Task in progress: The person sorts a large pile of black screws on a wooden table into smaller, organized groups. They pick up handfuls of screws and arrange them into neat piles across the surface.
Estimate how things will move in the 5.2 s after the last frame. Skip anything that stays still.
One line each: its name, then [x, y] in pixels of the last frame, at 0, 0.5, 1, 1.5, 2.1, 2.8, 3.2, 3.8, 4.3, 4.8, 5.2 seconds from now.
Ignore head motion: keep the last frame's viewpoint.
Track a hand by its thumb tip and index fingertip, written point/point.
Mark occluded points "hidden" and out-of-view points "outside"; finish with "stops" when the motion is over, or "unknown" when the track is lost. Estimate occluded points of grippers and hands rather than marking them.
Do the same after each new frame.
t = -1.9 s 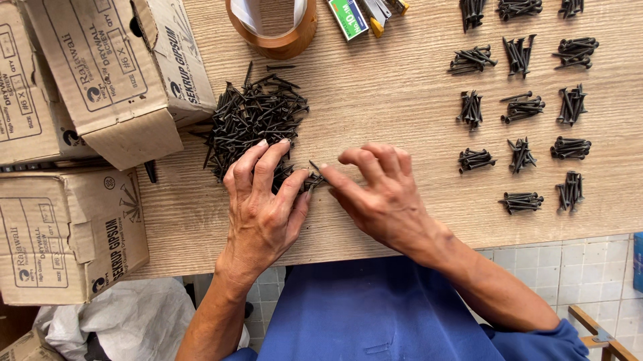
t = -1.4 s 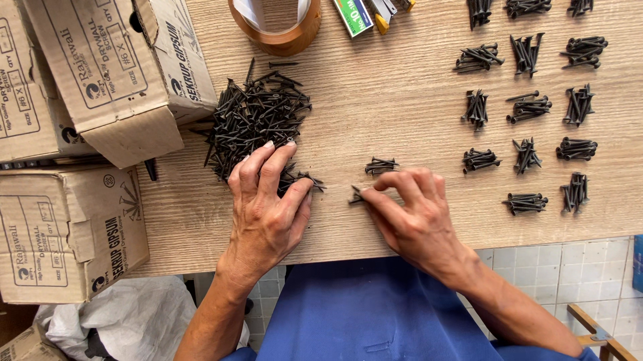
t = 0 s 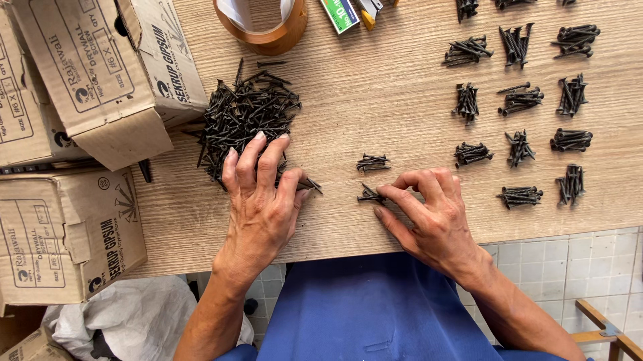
small bunch of black screws: [373, 162] [373, 162] [373, 162] [373, 162] [373, 162] [367, 175] [366, 177] [367, 179] [370, 182] [433, 196] [472, 192]
left hand: [306, 191]/[299, 178] [333, 197]/[311, 168] [332, 182]/[313, 174] [369, 206]/[350, 200] [368, 197]/[356, 188] [357, 189]/[357, 154] [371, 213]/[365, 206] [378, 218]/[367, 193] [379, 221]/[369, 195] [427, 229]/[428, 206] [460, 219]/[470, 200]
right hand: [380, 203]/[380, 190] [377, 206]/[381, 188] [376, 205]/[380, 188] [379, 203]/[381, 191] [379, 198]/[375, 192] [374, 179]/[373, 169] [370, 186]/[374, 172] [377, 190]/[376, 176] [381, 192]/[381, 181] [439, 208]/[442, 199] [479, 201]/[484, 192]

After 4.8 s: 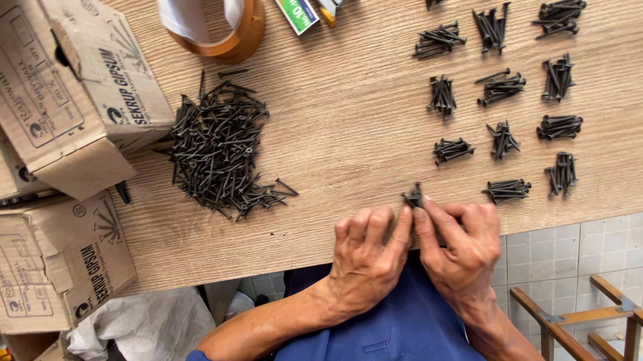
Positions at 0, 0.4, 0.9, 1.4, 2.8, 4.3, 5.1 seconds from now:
small bunch of black screws: [414, 197] [455, 189] stops
small bunch of black screws: hidden hidden hidden hidden [265, 190] [354, 165] [354, 177]
left hand: [408, 233]/[408, 209] [442, 219]/[451, 200] [442, 218]/[439, 193] [439, 218]/[440, 196] [256, 215]/[251, 199] [332, 188]/[322, 172] [321, 171]/[320, 164]
right hand: [421, 210]/[423, 200] [463, 198]/[468, 188] [469, 197]/[472, 187] [469, 195]/[472, 185] [286, 193]/[275, 188] [356, 168]/[360, 159] [365, 187]/[362, 182]

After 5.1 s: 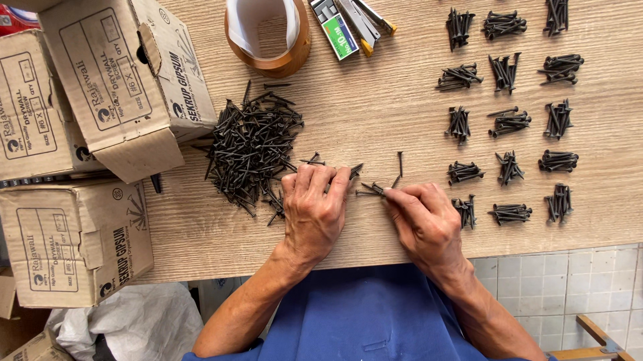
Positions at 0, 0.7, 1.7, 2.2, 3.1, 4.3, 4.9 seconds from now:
small bunch of black screws: [378, 187] [384, 184] [385, 180] [386, 179] [383, 176] [368, 176] [368, 174]
left hand: [348, 179]/[348, 172] [345, 185]/[349, 176] [340, 196]/[345, 184] [338, 211]/[361, 209] [350, 219]/[363, 214] [308, 211]/[313, 195] [351, 193]/[337, 189]
right hand: [387, 197]/[385, 192] [376, 200]/[376, 199] [370, 195]/[371, 176] [395, 185]/[390, 184] [397, 184]/[394, 161] [367, 184]/[371, 172] [368, 180]/[374, 172]

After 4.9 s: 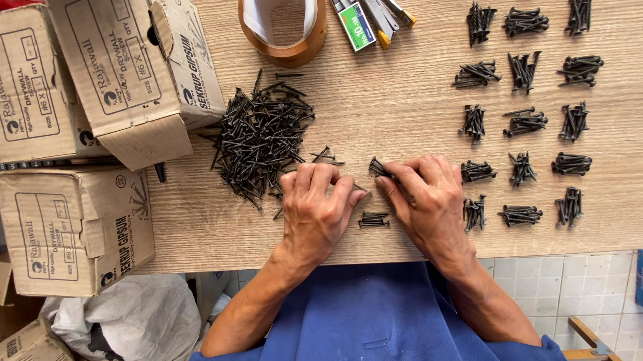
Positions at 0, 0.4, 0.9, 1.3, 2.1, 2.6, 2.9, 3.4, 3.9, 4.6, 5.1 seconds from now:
small bunch of black screws: [381, 169] [382, 171] [380, 170] [376, 180] [377, 216] [376, 215] [377, 210] [381, 185] [388, 178] [422, 77] [425, 74]
left hand: [363, 188]/[349, 184] [367, 191]/[357, 185] [366, 182]/[367, 169] [369, 199]/[374, 169] [373, 218]/[373, 204] [371, 218]/[376, 200] [370, 217]/[378, 200] [373, 202]/[375, 181] [382, 221]/[394, 190] [397, 139]/[423, 86] [402, 127]/[421, 77]
right hand: [380, 176]/[387, 168] [394, 187]/[389, 176] [383, 179]/[387, 162] [381, 184]/[378, 178] [387, 219]/[378, 212] [380, 222]/[375, 210] [390, 211]/[380, 206] [386, 195]/[388, 182] [401, 191]/[396, 173] [431, 95]/[424, 88] [440, 82]/[436, 77]

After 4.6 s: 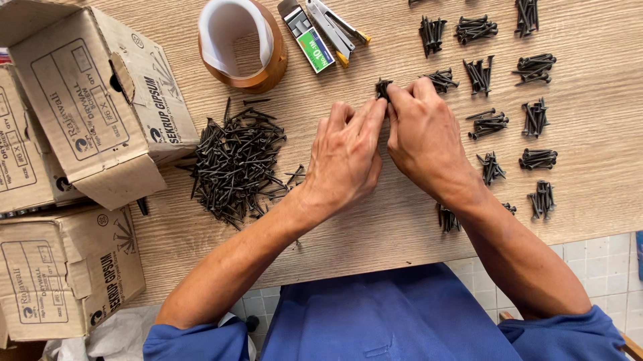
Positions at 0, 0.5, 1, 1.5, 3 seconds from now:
small bunch of black screws: hidden hidden hidden [299, 182] [352, 207]
left hand: [366, 151]/[383, 99] [369, 139]/[380, 91] [359, 136]/[369, 95] [270, 197]/[280, 180] [276, 234]/[272, 210]
right hand: [394, 106]/[387, 100] [400, 93]/[396, 89] [402, 114]/[396, 101] [310, 193]/[294, 183] [354, 211]/[352, 200]

